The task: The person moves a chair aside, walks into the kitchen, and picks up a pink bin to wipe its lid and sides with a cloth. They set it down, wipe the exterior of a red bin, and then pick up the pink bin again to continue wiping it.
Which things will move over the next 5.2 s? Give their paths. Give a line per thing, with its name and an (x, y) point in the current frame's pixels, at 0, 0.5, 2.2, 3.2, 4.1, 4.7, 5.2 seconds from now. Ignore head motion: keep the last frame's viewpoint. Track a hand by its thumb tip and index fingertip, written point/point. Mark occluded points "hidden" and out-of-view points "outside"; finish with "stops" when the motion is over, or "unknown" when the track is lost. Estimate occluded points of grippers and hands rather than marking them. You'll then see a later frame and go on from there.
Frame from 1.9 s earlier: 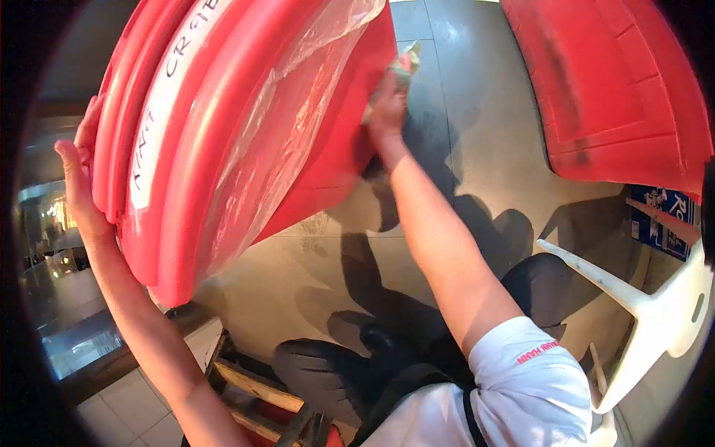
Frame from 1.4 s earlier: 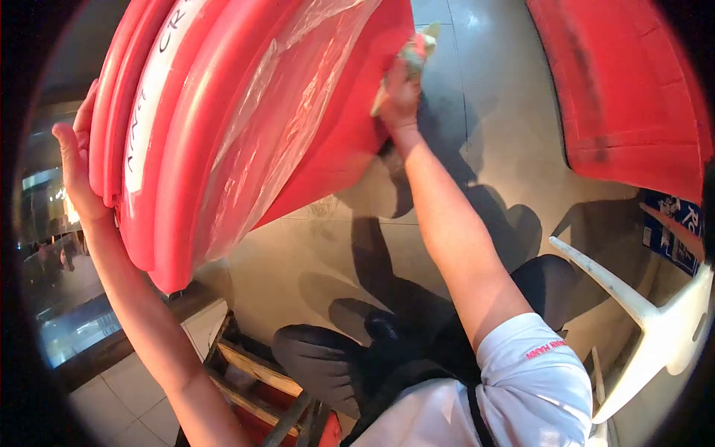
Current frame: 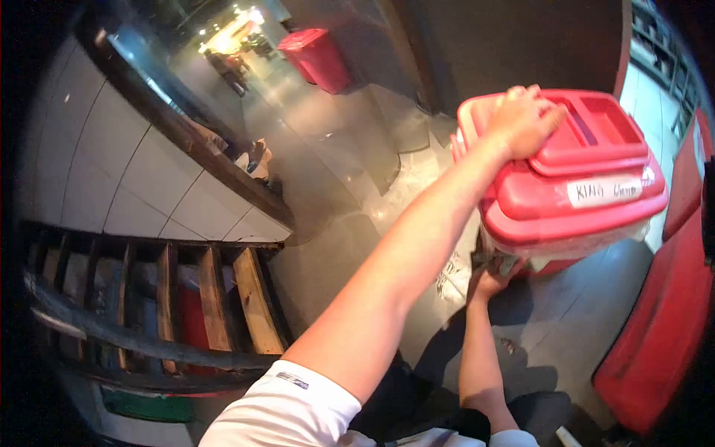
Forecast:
pink lidded bin labeled KING CRAB: (559, 179) (544, 184) (538, 190) (554, 192) (545, 195) (555, 198) (552, 192)
green cleaning cloth: (499, 260) (459, 273) (478, 190) (481, 194) (477, 260) (472, 236) (468, 251)
left hand: (560, 115)/(555, 106) (421, 284)/(435, 263) (481, 201)/(485, 193) (490, 221)/(493, 221) (486, 260)/(489, 257) (481, 241)/(485, 244) (480, 252)/(486, 256)
right hand: (499, 258)/(525, 255) (446, 310)/(454, 290) (609, 124)/(612, 128) (618, 145)/(617, 123) (609, 130)/(616, 130) (637, 155)/(636, 121) (624, 136)/(631, 124)

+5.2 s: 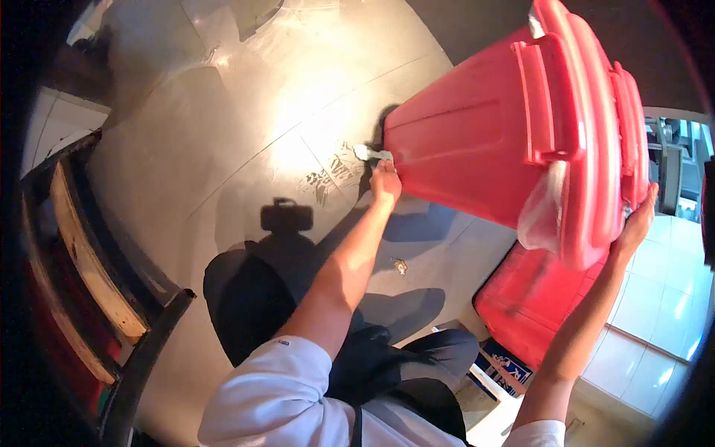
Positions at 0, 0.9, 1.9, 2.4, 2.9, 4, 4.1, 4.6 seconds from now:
pink lidded bin labeled KING CRAB: (531, 145) (546, 143) (535, 134) (545, 147) (582, 161) (605, 206) (596, 202) (601, 207)
green cleaning cloth: (372, 154) (464, 44) (442, 118) (422, 71) (470, 162) (616, 268) (616, 259) (635, 262)
left hand: (392, 162)/(397, 167) (477, 62)/(484, 61) (447, 160)/(453, 151) (427, 97)/(437, 91) (476, 195)/(475, 186) (667, 145)/(662, 96) (665, 142)/(648, 88) (669, 154)/(650, 106)
right hand: (647, 191)/(649, 180) (650, 187)/(641, 174) (653, 187)/(637, 176) (649, 188)/(640, 176) (653, 190)/(643, 188) (586, 288)/(615, 283) (600, 269)/(620, 262) (627, 270)/(638, 260)

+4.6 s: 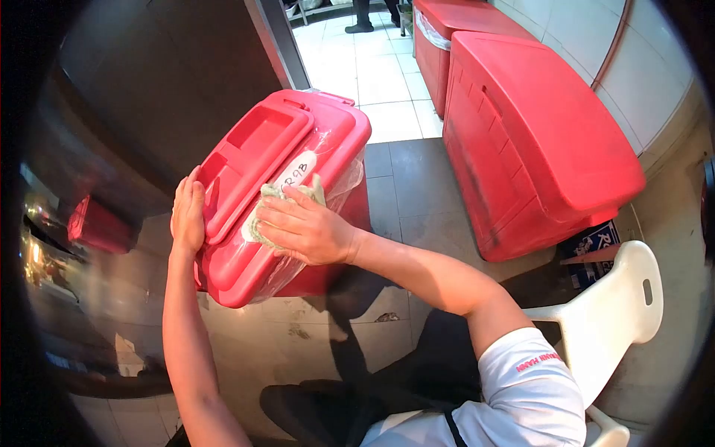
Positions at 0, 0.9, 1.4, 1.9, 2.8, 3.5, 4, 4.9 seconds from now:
pink lidded bin labeled KING CRAB: (288, 199) (296, 201) (292, 198) (293, 200) (284, 200) (257, 210) (255, 241) (239, 246)
green cleaning cloth: (279, 210) (395, 117) (358, 193) (374, 228) hidden (345, 121) (399, 213) (256, 240)
left hand: (195, 181)/(196, 168) (193, 182)/(205, 169) (191, 178)/(209, 171) (190, 177)/(209, 171) (194, 188)/(191, 180) (198, 246)/(176, 223) (199, 187)/(185, 178) (210, 203)/(191, 189)
right hand: (287, 220)/(275, 208) (390, 111)/(384, 111) (357, 205)/(361, 192) (374, 225)/(374, 226) (315, 98)/(332, 96) (342, 129)/(353, 128) (386, 243)/(386, 221) (269, 248)/(271, 238)

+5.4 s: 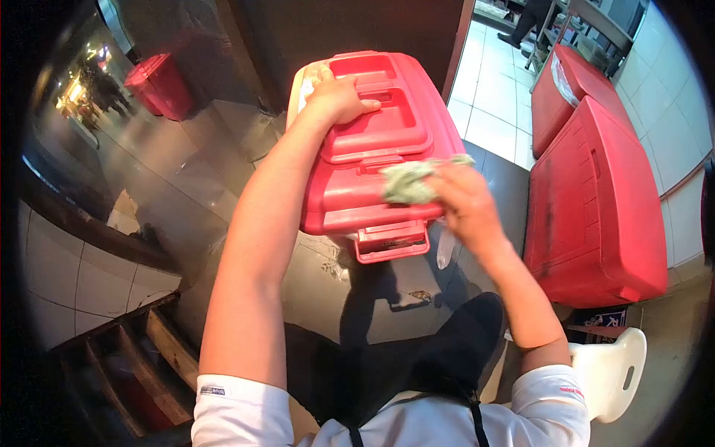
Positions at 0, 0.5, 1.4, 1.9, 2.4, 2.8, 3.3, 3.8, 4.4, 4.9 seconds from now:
pink lidded bin labeled KING CRAB: (374, 156) (377, 154) (366, 167) (359, 169) (366, 159) (368, 154) (376, 149) (381, 154) (381, 166) (374, 162)
green cleaning cloth: (416, 181) (410, 200) (429, 215) (423, 227) (414, 207) (415, 141) (426, 141) (446, 117) (425, 172) (425, 180)
left hand: (377, 106)/(350, 79) (372, 107)/(349, 73) (341, 96)/(335, 73) (331, 93)/(334, 78) (336, 97)/(336, 80) (335, 100)/(327, 75) (357, 105)/(337, 75) (360, 103)/(343, 76) (342, 120)/(353, 95) (342, 124)/(349, 95)
right hand: (445, 192)/(434, 182) (442, 208)/(429, 196) (423, 220)/(415, 219) (420, 228)/(413, 230) (411, 208)/(405, 210) (420, 158)/(411, 154) (429, 163)/(421, 155) (432, 111)/(418, 120) (416, 183)/(426, 165) (425, 188)/(414, 188)

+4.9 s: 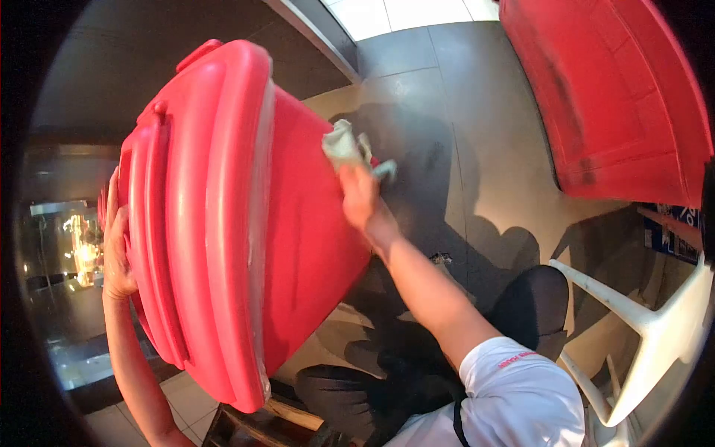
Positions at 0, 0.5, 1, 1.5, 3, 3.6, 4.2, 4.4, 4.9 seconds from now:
pink lidded bin labeled KING CRAB: (235, 223) (162, 256) (94, 276) (108, 238) (82, 247) (95, 232) (104, 228) stops
green cleaning cloth: (347, 149) (347, 306) (93, 164) (156, 88) (87, 258) (101, 235) (118, 236) (182, 294) outside
clear plastic strip curtain: hidden (134, 263) (134, 263) (134, 263) (91, 350) (95, 376) (89, 374) (87, 381) hidden
left hand: (156, 250)/(141, 202) (118, 280)/(71, 205) (169, 393)/(195, 382) (164, 376)/(178, 358) (54, 325)/(58, 315) unknown
right hand: (349, 165)/(343, 166) (365, 258)/(344, 260) (78, 142)/(90, 130) (143, 84)/(172, 78) (75, 236)/(91, 236) (85, 217)/(102, 220) (105, 226)/(120, 227) (168, 285)/(189, 277) outside

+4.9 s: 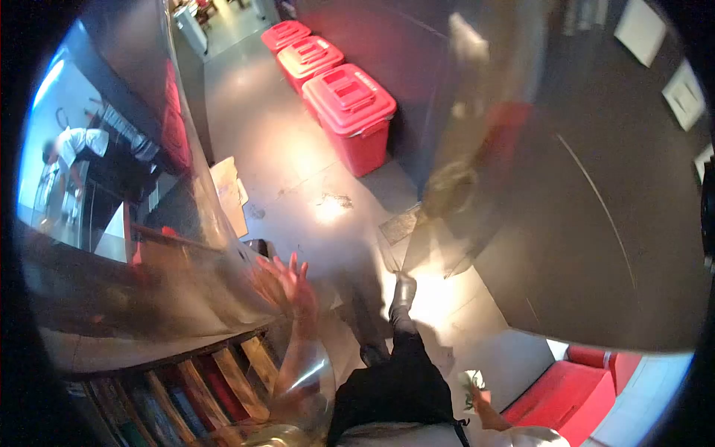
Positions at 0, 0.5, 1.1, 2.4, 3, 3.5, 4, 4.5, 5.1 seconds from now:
green cleaning cloth: (473, 388) (481, 426) (493, 423) (646, 261) (637, 180) (600, 103) (586, 100) (572, 114) (565, 147)
clear plastic strip curtain: (229, 274) (263, 296) (303, 221) hidden hidden hidden hidden hidden hidden
left hand: (282, 271)/(260, 258) (363, 342)/(356, 328) (385, 401)/(376, 393) (599, 317)/(590, 319) (606, 256)/(598, 260) (631, 254)/(627, 260) (636, 255)/(633, 260) (640, 248)/(637, 253) (645, 249)/(641, 250)
right hand: (470, 386)/(470, 389) (479, 425)/(481, 426) (496, 425)/(496, 422) (648, 251)/(645, 251) (636, 173)/(635, 174) (605, 99)/(602, 98) (593, 89)/(589, 87) (581, 102)/(575, 105) (594, 164)/(591, 166)

